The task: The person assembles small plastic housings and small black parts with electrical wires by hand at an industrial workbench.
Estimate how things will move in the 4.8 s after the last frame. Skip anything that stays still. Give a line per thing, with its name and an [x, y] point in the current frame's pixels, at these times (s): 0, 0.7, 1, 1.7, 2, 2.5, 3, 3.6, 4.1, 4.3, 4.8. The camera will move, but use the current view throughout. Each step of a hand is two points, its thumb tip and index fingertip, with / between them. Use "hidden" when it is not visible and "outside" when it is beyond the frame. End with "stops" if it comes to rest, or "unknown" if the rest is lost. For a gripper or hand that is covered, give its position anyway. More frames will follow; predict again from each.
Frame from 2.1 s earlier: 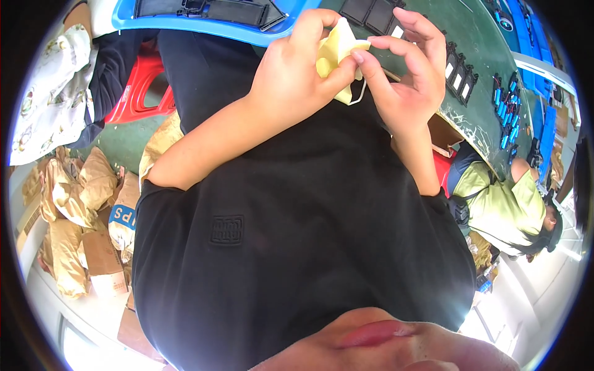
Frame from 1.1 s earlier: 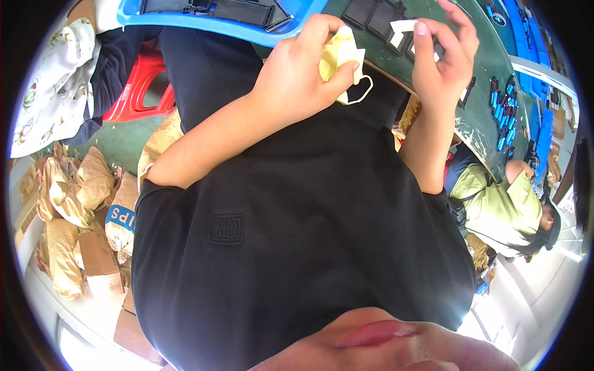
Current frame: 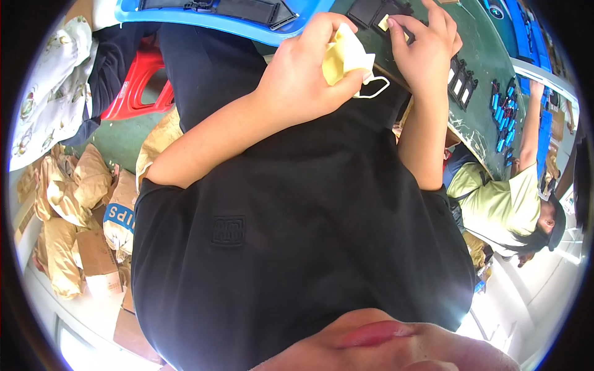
yellow adhesive backing sheet: [345, 58] [341, 53] [347, 57] [340, 53] [343, 53] [338, 59] [347, 88] [329, 64] [321, 46] [324, 41] [326, 38]
small white adhesive pad: [384, 23] [427, 47] stops
small white adhesive pad: hidden [345, 73] [391, 10] [361, 13] [366, 14] [400, 34] [413, 38] stops
black plastic housing: hidden hidden hidden hidden hidden hidden hidden hidden outside [391, 8] [393, 20]
left hand: [364, 75]/[347, 33] [359, 67]/[341, 23] [359, 59]/[341, 14] [347, 60]/[332, 15] [349, 62]/[336, 18] [341, 62]/[327, 16] [353, 94]/[378, 66] [340, 72]/[349, 37] [322, 42]/outside [314, 34]/outside [325, 28]/outside
right hand: [386, 22]/[389, 14] [357, 78]/[365, 74] [406, 10]/[410, 8] [372, 16]/[374, 8] [376, 15]/[378, 6] [411, 31]/[413, 25] outside outside outside [400, 17]/[409, 20] [389, 32]/[397, 24]

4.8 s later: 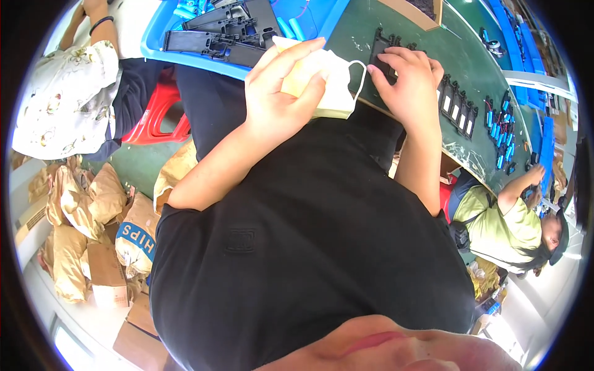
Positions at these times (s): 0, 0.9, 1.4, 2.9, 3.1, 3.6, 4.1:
yellow adhesive backing sheet: [317, 82] [300, 74] [325, 79] [320, 78] [319, 80] [315, 82] [332, 86]
small white adhesive pad: hidden hidden [407, 52] [377, 59] stops
small white adhesive pad: hidden hidden hidden hidden hidden [324, 74] [345, 140]
left hand: [317, 72]/[320, 40] [316, 88]/[308, 59] [335, 80]/[330, 47] [325, 88]/[328, 48] [330, 86]/[326, 47] [333, 86]/[327, 59] [337, 91]/[331, 60]
right hand: [377, 67]/[384, 58] [317, 93]/[333, 99] [419, 43]/[421, 44] [382, 53]/[387, 50] [366, 64]/[362, 55] [341, 82]/[344, 72] [356, 135]/[368, 128]

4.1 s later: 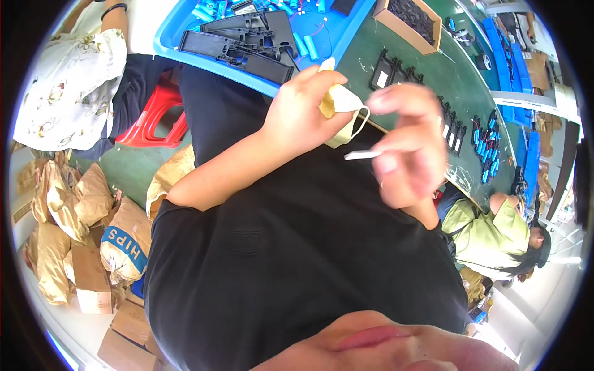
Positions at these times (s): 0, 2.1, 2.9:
yellow adhesive backing sheet: [340, 104] [332, 119] [329, 113]
left hand: [344, 109]/[341, 80] [334, 123]/[338, 96] [331, 116]/[339, 89]
right hand: [372, 151]/[382, 146] [332, 14]/[345, 9] [377, 62]/[385, 62]

